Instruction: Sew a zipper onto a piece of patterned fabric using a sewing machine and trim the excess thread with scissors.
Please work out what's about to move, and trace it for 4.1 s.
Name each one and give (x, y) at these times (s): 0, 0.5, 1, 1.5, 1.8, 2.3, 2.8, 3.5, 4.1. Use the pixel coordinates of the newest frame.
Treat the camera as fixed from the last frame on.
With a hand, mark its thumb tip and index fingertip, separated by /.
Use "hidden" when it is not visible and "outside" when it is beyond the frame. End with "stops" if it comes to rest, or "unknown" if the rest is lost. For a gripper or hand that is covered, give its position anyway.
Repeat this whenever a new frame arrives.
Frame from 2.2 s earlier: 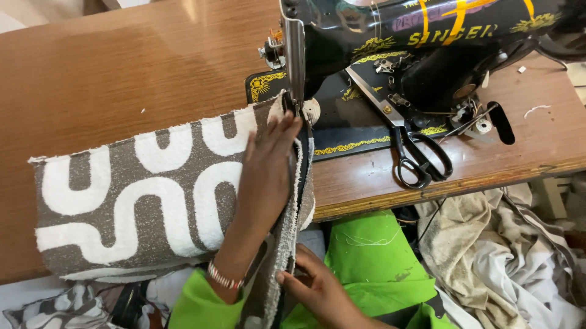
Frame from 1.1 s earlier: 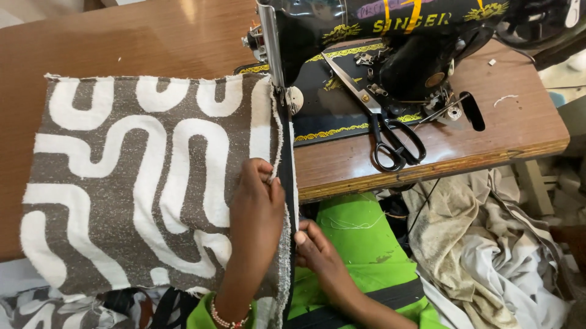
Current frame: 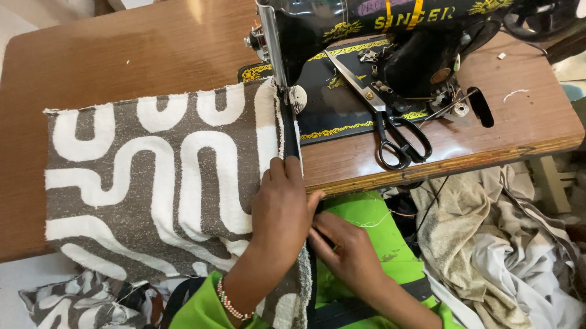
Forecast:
brown and white patterned fabric with black zipper: (174, 187) (182, 182) (185, 181) (189, 177) (187, 172) (186, 162) (179, 157) (170, 152) (168, 142)
left hand: (320, 190)/(295, 175) (313, 182)/(305, 172) (308, 160)/(303, 122) (292, 145)/(303, 114) (290, 137)/(305, 115) (290, 151)/(302, 131) (282, 129)/(294, 114) (266, 114)/(271, 95) (200, 142)/(183, 129)
right hand: (309, 233)/(308, 234) (308, 172)/(310, 169) (318, 181)/(315, 176) (323, 167)/(317, 165) (323, 154)/(315, 155) (313, 137)/(304, 139) (307, 119)/(300, 119) (294, 108)/(289, 104) (300, 163)/(296, 138)

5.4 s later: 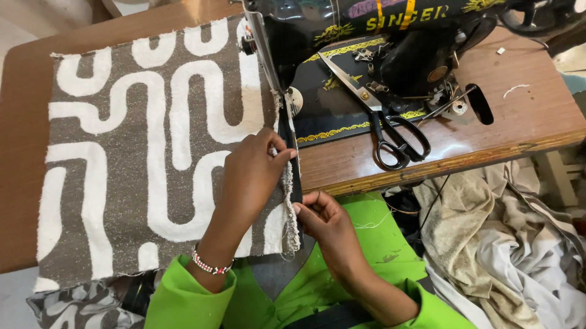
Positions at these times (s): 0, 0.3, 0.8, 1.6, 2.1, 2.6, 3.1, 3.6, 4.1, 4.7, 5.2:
brown and white patterned fabric with black zipper: (165, 151) (165, 154) (163, 153) (160, 156) (160, 153) (158, 156) (152, 156) (150, 145) (148, 142) (152, 141) (147, 138)
left hand: (289, 151)/(282, 155) (294, 153)/(280, 151) (284, 159)/(275, 162) (262, 152)/(259, 154) (281, 155)/(284, 146) (280, 149)/(285, 123) (281, 164)/(282, 134) (281, 153)/(284, 124) (281, 140)/(284, 117) (268, 147)/(280, 122) (271, 155)/(282, 125)
right hand: (295, 207)/(297, 209) (293, 215)/(294, 214) (299, 158)/(283, 146) (284, 159)/(273, 146) (295, 172)/(290, 171) (292, 175)/(291, 176) (288, 178)/(284, 176) (288, 166)/(284, 165) (290, 152)/(283, 155) (298, 149)/(287, 145) (301, 147)/(286, 134)

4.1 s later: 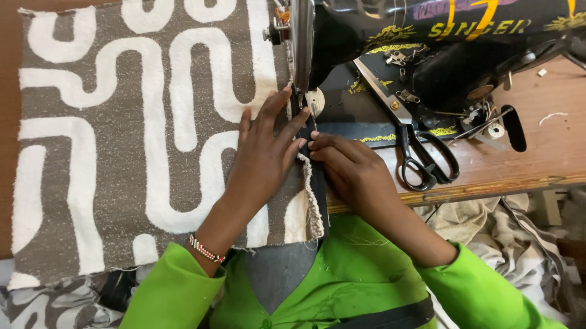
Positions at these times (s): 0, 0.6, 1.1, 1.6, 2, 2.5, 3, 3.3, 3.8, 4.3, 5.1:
brown and white patterned fabric with black zipper: (160, 128) (165, 128) (158, 124) (152, 129) (153, 129) (144, 135) (139, 134) stops
left hand: (306, 140)/(310, 114) (289, 146)/(306, 119) (292, 155)/(309, 123) (291, 145)/(305, 118) (289, 140)/(304, 125) (293, 172)/(306, 145) (293, 178)/(306, 145) (282, 169)/(309, 146) (287, 180)/(309, 160) (271, 159)/(303, 156) (264, 153)/(303, 144)
right hand: (318, 155)/(310, 158) (325, 152)/(314, 147) (327, 150)/(312, 134) (322, 153)/(308, 131) (329, 168)/(321, 163) (325, 180)/(316, 179) (321, 178)/(313, 170) (317, 178)/(312, 168) (318, 173)/(309, 154) (315, 167)/(309, 143) (576, 103)/(536, 136)

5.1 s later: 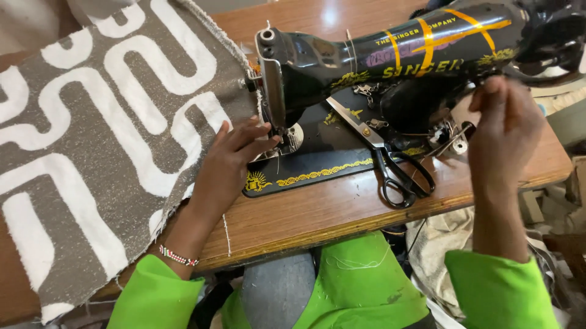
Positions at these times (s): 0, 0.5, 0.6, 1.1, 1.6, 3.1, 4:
brown and white patterned fabric with black zipper: (124, 142) (122, 132) (122, 131) (117, 137) (113, 134) (60, 154) (33, 231)
black-handled scissors: (378, 145) (378, 145) (378, 145) (378, 145) (378, 145) (301, 292) (291, 263)
left hand: (242, 152)/(276, 139) (249, 150)/(276, 147) (246, 152)/(276, 145) (249, 148)/(276, 142) (250, 150)/(276, 146) (210, 123)/(206, 108) (210, 229)/(213, 227)
right hand: (489, 74)/(468, 107) (492, 68)/(472, 101) (465, 90)/(455, 112) (499, 62)/(474, 98) (460, 94)/(451, 113) outside (305, 299)/(311, 303)

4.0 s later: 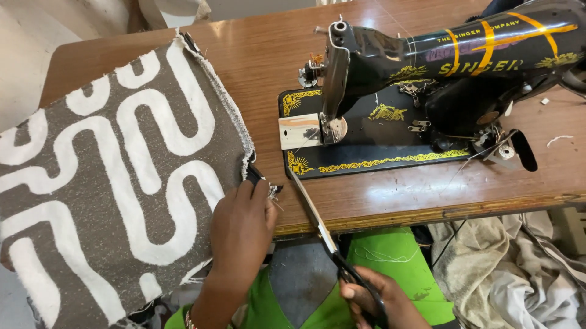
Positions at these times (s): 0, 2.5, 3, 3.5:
black-handled scissors: (333, 250) hidden (381, 144) (381, 144)
brown and white patterned fabric piece: hidden (68, 303) (60, 321) (152, 221)
left hand: (262, 206)/(265, 205) (139, 287)/(86, 289) outside outside
right hand: (343, 287)/(348, 293) (425, 209)/(378, 196) (233, 328)/(199, 267) (299, 165)/(279, 154)

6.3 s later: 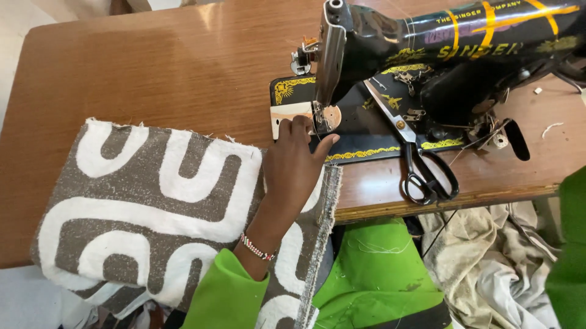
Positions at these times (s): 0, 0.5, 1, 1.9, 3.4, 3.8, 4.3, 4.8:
left hand: (333, 135)/(306, 128) (310, 143)/(306, 143) (294, 127)/(297, 134) (305, 125)/(306, 132) (285, 174)/(288, 179) (290, 150)/(283, 133) (291, 158)/(301, 153) (228, 113)/(238, 105)

